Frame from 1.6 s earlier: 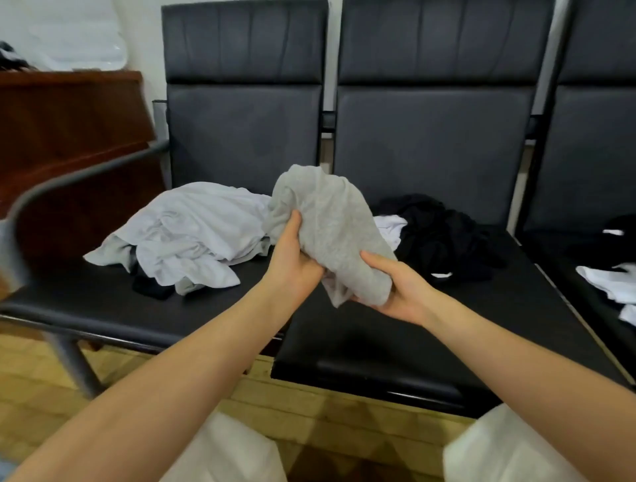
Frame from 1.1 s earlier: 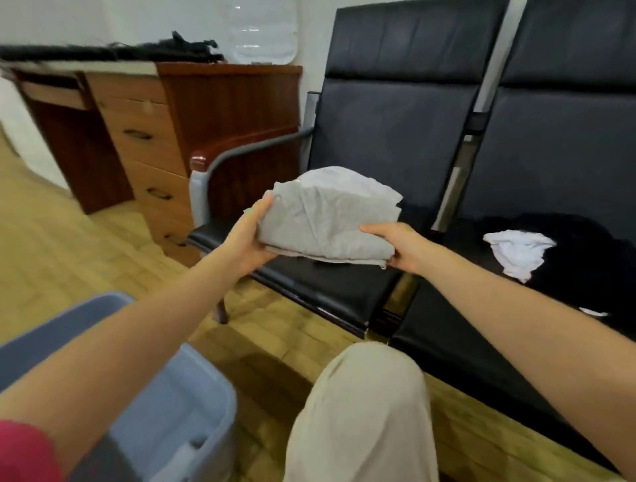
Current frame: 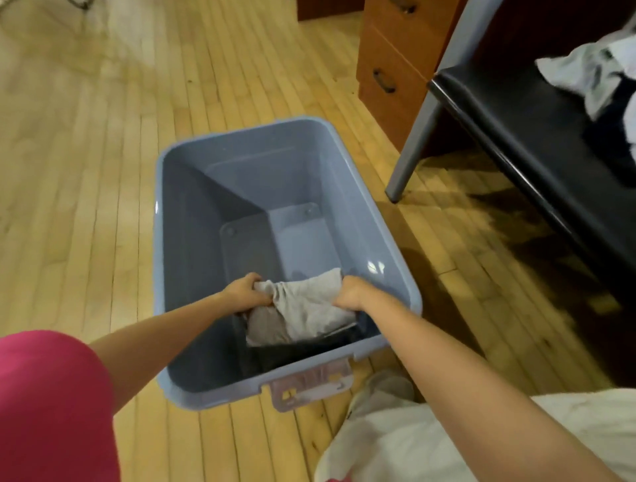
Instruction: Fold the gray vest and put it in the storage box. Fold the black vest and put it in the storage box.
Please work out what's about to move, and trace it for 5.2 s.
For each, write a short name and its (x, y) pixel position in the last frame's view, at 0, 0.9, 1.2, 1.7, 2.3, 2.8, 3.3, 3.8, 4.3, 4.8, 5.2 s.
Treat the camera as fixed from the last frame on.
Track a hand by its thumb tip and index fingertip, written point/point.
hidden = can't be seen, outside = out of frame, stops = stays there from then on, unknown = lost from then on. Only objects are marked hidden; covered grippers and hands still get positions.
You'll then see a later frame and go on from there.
gray vest: (301, 308) (318, 354) hidden hidden hidden hidden hidden hidden hidden hidden hidden
left hand: (276, 296)/(261, 280) (531, 141)/(546, 176) outside outside unknown
right hand: (334, 296)/(342, 284) outside outside unknown

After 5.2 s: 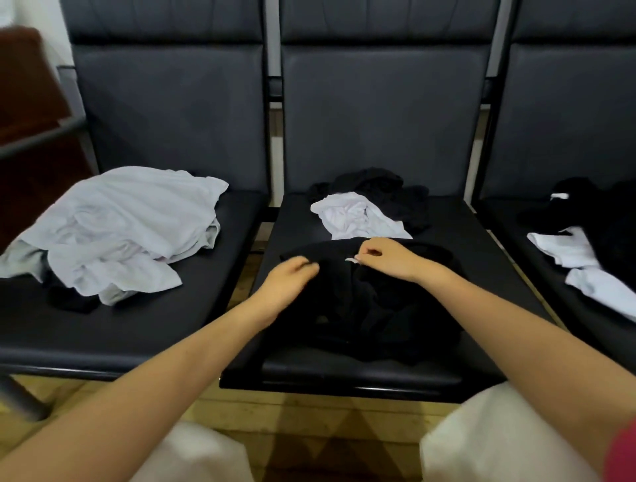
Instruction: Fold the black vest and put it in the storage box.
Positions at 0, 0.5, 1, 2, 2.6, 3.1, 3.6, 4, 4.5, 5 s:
black vest: (368, 300) (351, 269) (369, 231) outside (374, 275) (385, 311) (381, 321) (366, 303) (363, 319) (372, 311)
left hand: (318, 268)/(316, 280) (257, 196)/(270, 204) (277, 149)/(295, 156) unknown
right hand: (356, 258)/(364, 268) (383, 227)/(394, 237) (465, 128)/(440, 124) unknown

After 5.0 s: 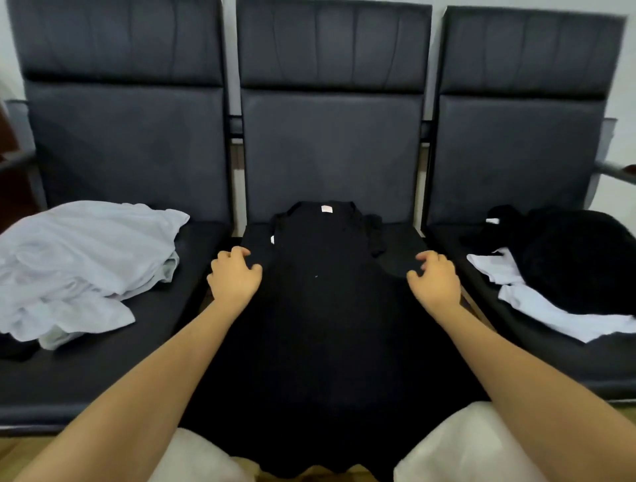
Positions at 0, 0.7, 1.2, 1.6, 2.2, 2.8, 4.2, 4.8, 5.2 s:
black vest: (333, 338) (324, 295) (327, 305) (329, 368) (323, 357) (320, 342) (332, 318) (329, 309) (334, 304)
left hand: (252, 267)/(243, 254) (293, 210)/(291, 218) (273, 180)/(278, 183) (274, 320)/(260, 334) (277, 267)/(268, 269) (284, 247)/(259, 227) (325, 391)/(322, 353) (284, 302)/(285, 305) (234, 290)/(246, 289)
right hand: (414, 274)/(421, 260) (345, 212)/(349, 215) (374, 183)/(375, 185) (360, 318)/(381, 347) (369, 264)/(378, 266) (350, 247)/(373, 234) (341, 392)/(349, 353) (393, 303)/(384, 301) (433, 285)/(430, 287)

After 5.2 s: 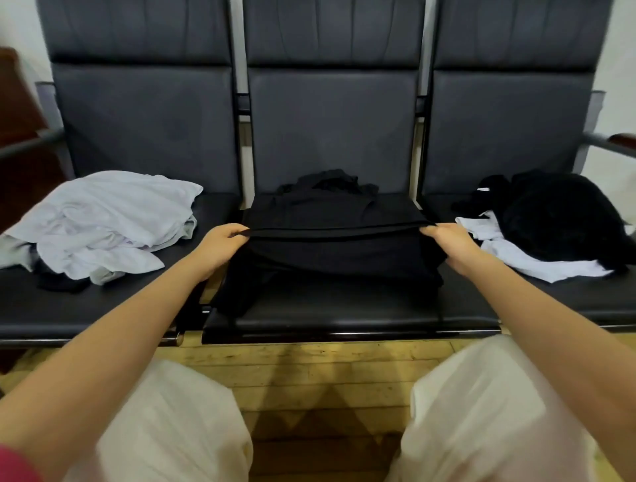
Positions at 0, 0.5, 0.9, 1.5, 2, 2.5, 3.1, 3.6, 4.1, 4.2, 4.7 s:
black vest: (333, 250) (338, 259) (342, 267) (339, 264) (335, 245) (337, 248) (338, 254) (322, 253) (319, 262) stops
left hand: (248, 235)/(258, 236) (275, 264)/(276, 274) (252, 264)/(268, 258) (238, 221)/(238, 232) (246, 191)/(244, 196) (259, 208)/(260, 198) (315, 259)/(306, 243) (276, 237)/(281, 236) (308, 239)/(305, 244) (319, 244)/(309, 243) (289, 235)/(283, 230)
right hand: (417, 232)/(414, 233) (404, 260)/(411, 265) (428, 249)/(420, 251) (441, 231)/(440, 242) (423, 212)/(423, 218) (416, 212)/(431, 214) (435, 238)/(440, 245) (365, 204)/(359, 205) (365, 233)/(372, 243) (350, 246)/(369, 251) (367, 228)/(371, 226)

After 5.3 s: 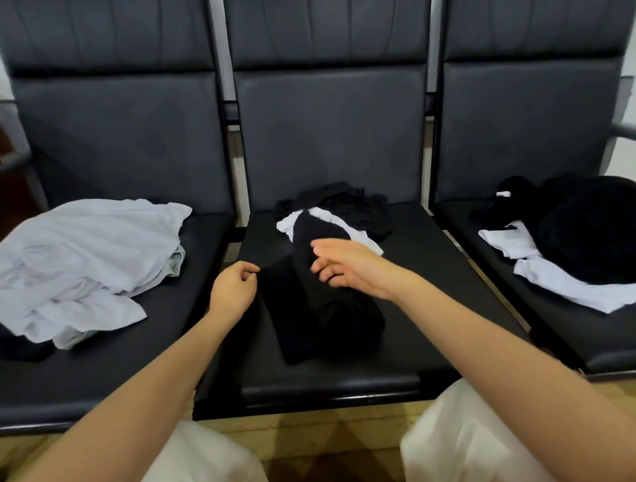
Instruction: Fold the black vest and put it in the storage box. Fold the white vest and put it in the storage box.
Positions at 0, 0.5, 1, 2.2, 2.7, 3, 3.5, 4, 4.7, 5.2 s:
black vest: (320, 296) (317, 302) (303, 303) (261, 233) (239, 283) (36, 318) outside outside outside hidden
left hand: (250, 275)/(258, 271) (282, 272)/(271, 286) (259, 281)/(246, 282) (225, 204)/(259, 197) (172, 241)/(200, 254) outside/(13, 284) outside outside outside (239, 247)/(251, 257)
right hand: (317, 250)/(312, 248) (323, 289)/(348, 293) (308, 291)/(329, 293) (290, 242)/(278, 240) (280, 257)/(281, 243) (129, 270)/(137, 253) outside outside outside (325, 233)/(328, 247)

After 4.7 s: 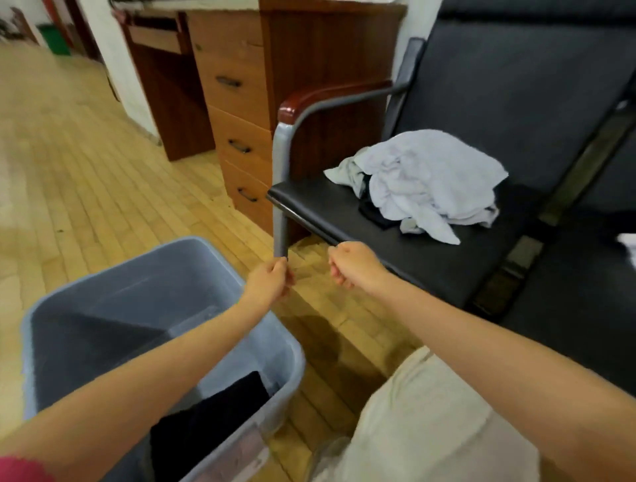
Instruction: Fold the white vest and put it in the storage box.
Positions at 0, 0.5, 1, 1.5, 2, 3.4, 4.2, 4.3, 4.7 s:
white vest: (629, 246) (629, 246) outside outside outside outside outside outside outside
left hand: (288, 257)/(300, 276) (598, 236)/(607, 252) outside/(629, 273) outside (593, 262)/(584, 263) outside outside outside outside
right hand: (337, 249)/(337, 263) outside outside outside outside outside outside outside outside

